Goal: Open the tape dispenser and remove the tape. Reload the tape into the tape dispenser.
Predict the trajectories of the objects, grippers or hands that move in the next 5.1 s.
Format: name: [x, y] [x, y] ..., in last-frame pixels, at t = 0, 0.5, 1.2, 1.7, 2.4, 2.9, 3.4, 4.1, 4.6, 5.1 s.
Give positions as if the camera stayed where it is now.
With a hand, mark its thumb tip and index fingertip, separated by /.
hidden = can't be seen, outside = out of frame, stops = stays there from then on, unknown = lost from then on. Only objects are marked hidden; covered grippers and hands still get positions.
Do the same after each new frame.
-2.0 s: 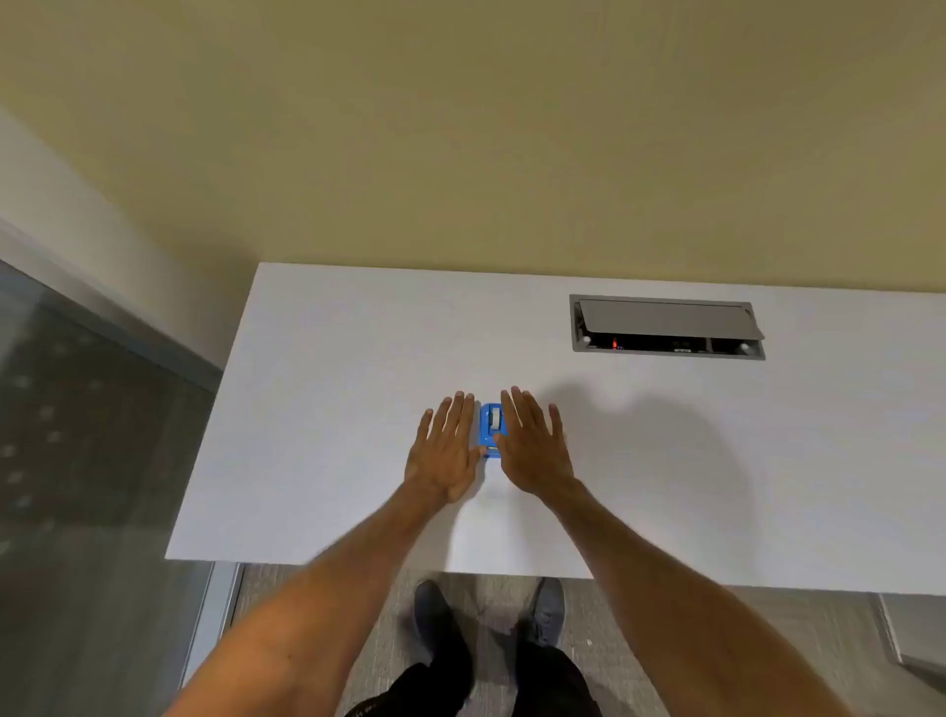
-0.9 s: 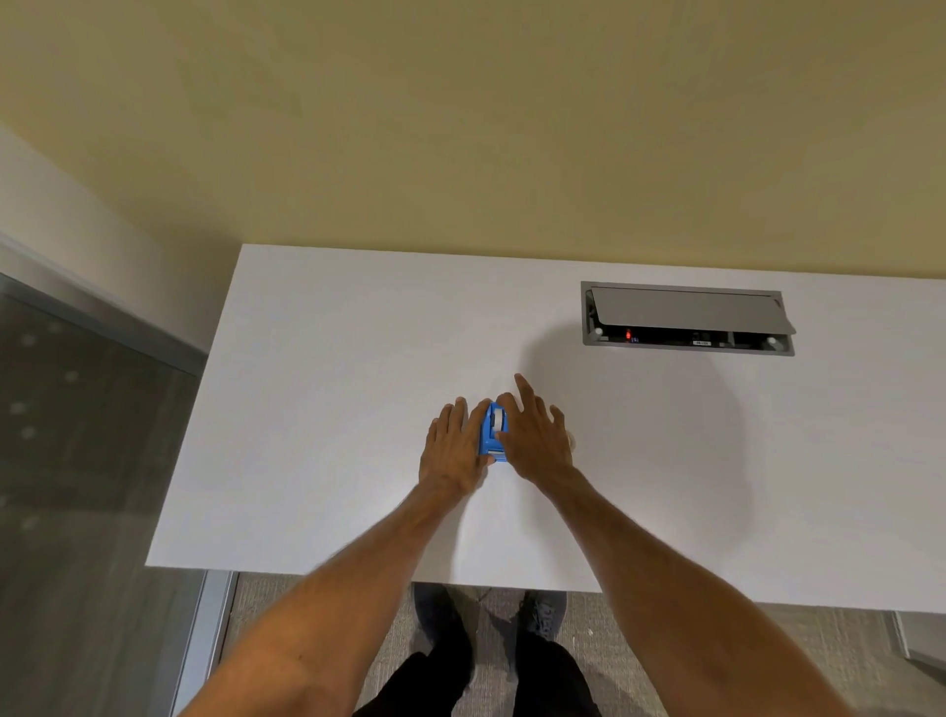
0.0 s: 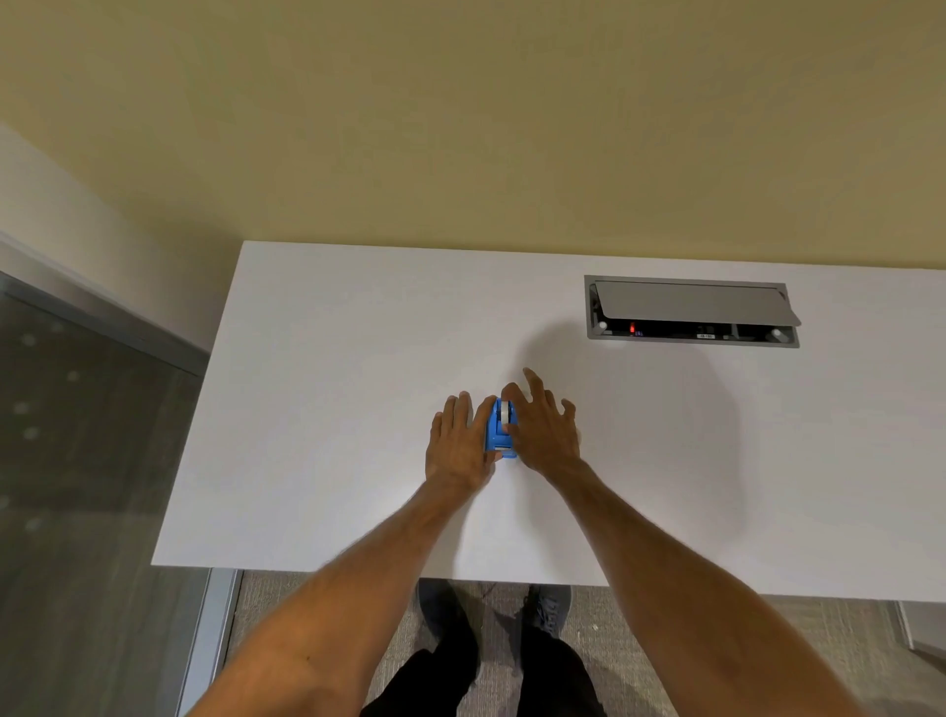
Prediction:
thin white tape roll: [506, 412] [508, 412] [512, 410] [521, 408] [518, 412] [512, 414] [496, 420] [426, 403] [419, 406] [417, 410]
left hand: [498, 454]/[483, 398] [495, 453]/[483, 396] [500, 462]/[487, 399] [504, 406]/[517, 415] [509, 414]/[516, 414] [504, 413]/[507, 414] [501, 411]/[512, 416] [420, 422]/[421, 397] [424, 421]/[415, 395] [486, 428]/[501, 406]
right hand: [501, 430]/[510, 394] [505, 435]/[514, 395] [507, 431]/[517, 397] [524, 421]/[523, 395] [520, 424]/[522, 401] [518, 420]/[518, 400] [507, 423]/[506, 405] [500, 413]/[500, 405] [502, 418]/[500, 405] [515, 421]/[519, 416]

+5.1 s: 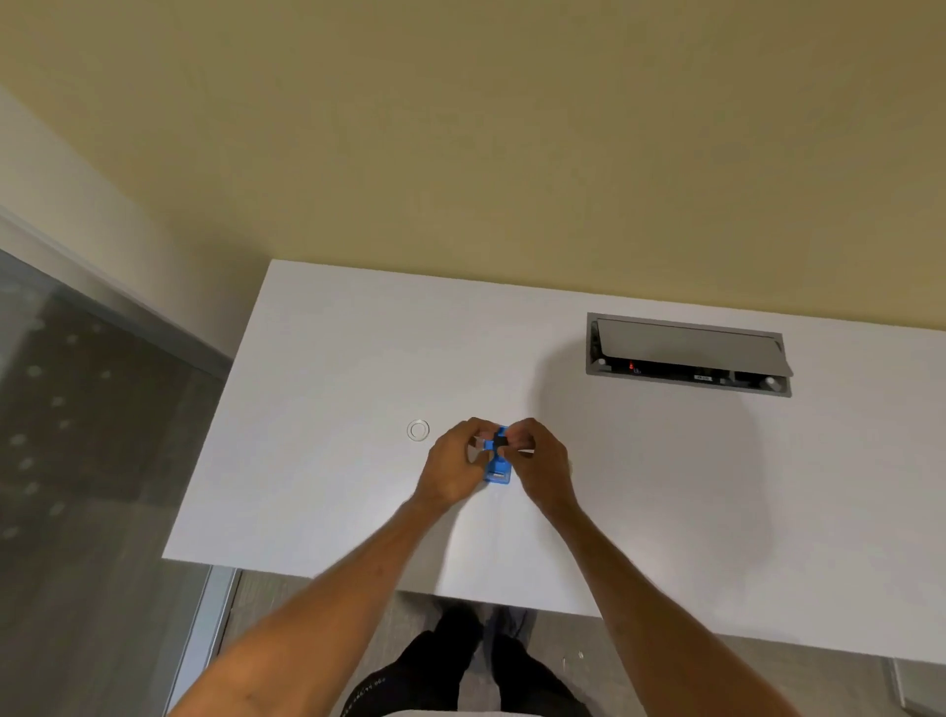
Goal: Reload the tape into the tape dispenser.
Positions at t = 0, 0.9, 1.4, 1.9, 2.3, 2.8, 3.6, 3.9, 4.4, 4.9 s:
black tape spool hub: [501, 441] [504, 458] [515, 448] [511, 444] [522, 452] [525, 454] [538, 457] [542, 458] stops
clear tape roll: [561, 465] [562, 470] [560, 467] [557, 466] [552, 463] [541, 471] [547, 465] [549, 464] [554, 476] [551, 467]
left hand: [481, 456]/[497, 436] [492, 464]/[503, 460] [508, 449]/[511, 445] [506, 447]/[505, 438] [513, 449]/[521, 444] [516, 453]/[525, 451] [522, 459]/[532, 450] [525, 460]/[535, 452] [532, 470]/[545, 464] [529, 470]/[541, 460]
right hand: [510, 450]/[514, 446] [565, 482]/[562, 466] [543, 482]/[563, 450] [546, 472]/[563, 452] [538, 469]/[555, 453] [535, 484]/[543, 451] [534, 482]/[549, 447] [539, 481]/[541, 445] [543, 497]/[545, 463] [546, 492]/[541, 456]

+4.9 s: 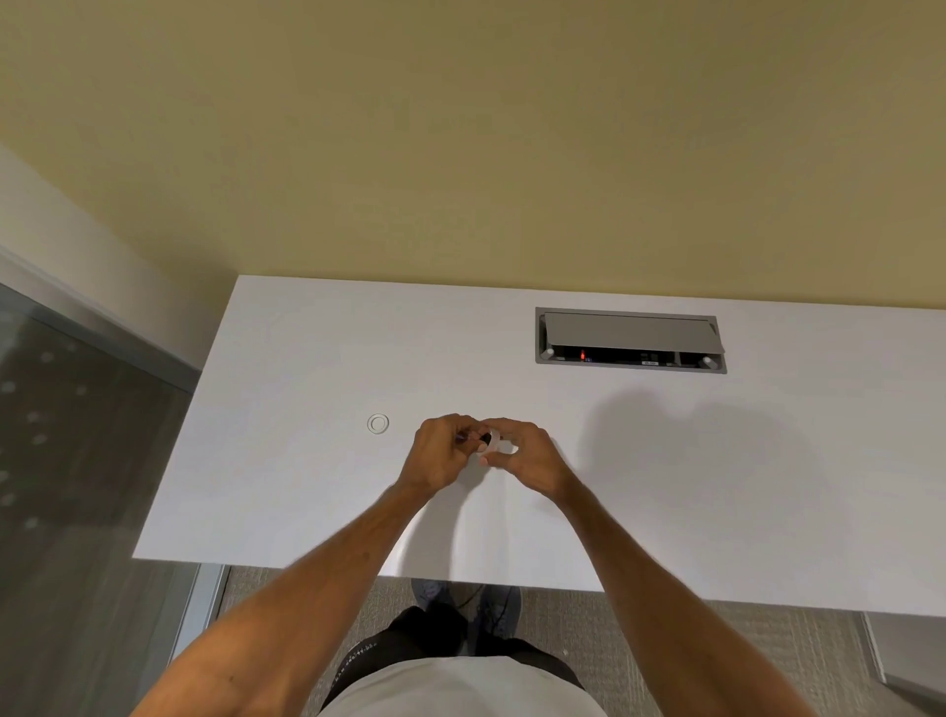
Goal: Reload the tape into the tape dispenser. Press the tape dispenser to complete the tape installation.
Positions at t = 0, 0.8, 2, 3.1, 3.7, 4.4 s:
black tape spool hub: [485, 438] [453, 426] hidden hidden hidden hidden
clear tape roll: [489, 439] [458, 426] [454, 423] stops
left hand: [472, 445]/[483, 436] [438, 443]/[441, 428] [452, 463]/[448, 418] [456, 463]/[446, 416] [457, 434]/[451, 419] [449, 433]/[451, 415]
right hand: [485, 462]/[481, 431] [452, 438]/[457, 417] [447, 434]/[456, 412] [448, 434]/[458, 416] [452, 416]/[459, 419] [448, 417]/[458, 418]

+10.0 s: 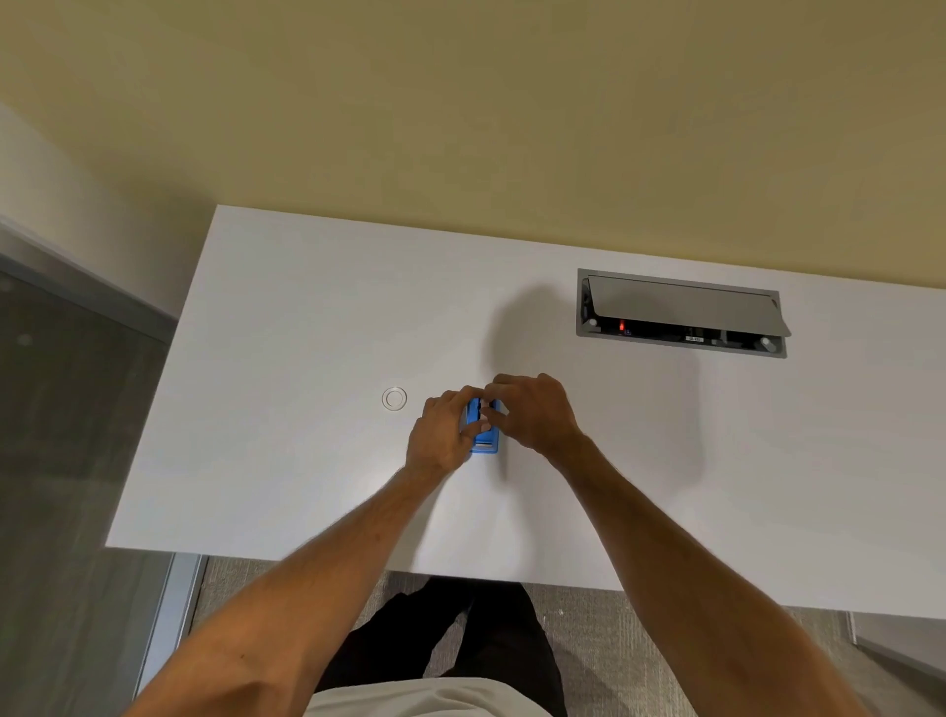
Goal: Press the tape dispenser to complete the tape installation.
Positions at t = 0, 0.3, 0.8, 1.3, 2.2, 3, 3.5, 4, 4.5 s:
left hand: [496, 411]/[484, 398] [495, 411]/[482, 395] [495, 412]/[480, 398] [485, 426]/[478, 406] [467, 427]/[485, 403] [479, 451]/[472, 399] [479, 453]/[469, 396] [486, 450]/[469, 395] [477, 458]/[468, 396]
right hand: [484, 401]/[488, 399] [489, 402]/[493, 397] [483, 417]/[496, 410] [491, 413]/[502, 410] [478, 414]/[482, 430] [478, 427]/[484, 433] [481, 449]/[480, 455] [485, 456]/[482, 462] [482, 457]/[480, 464]

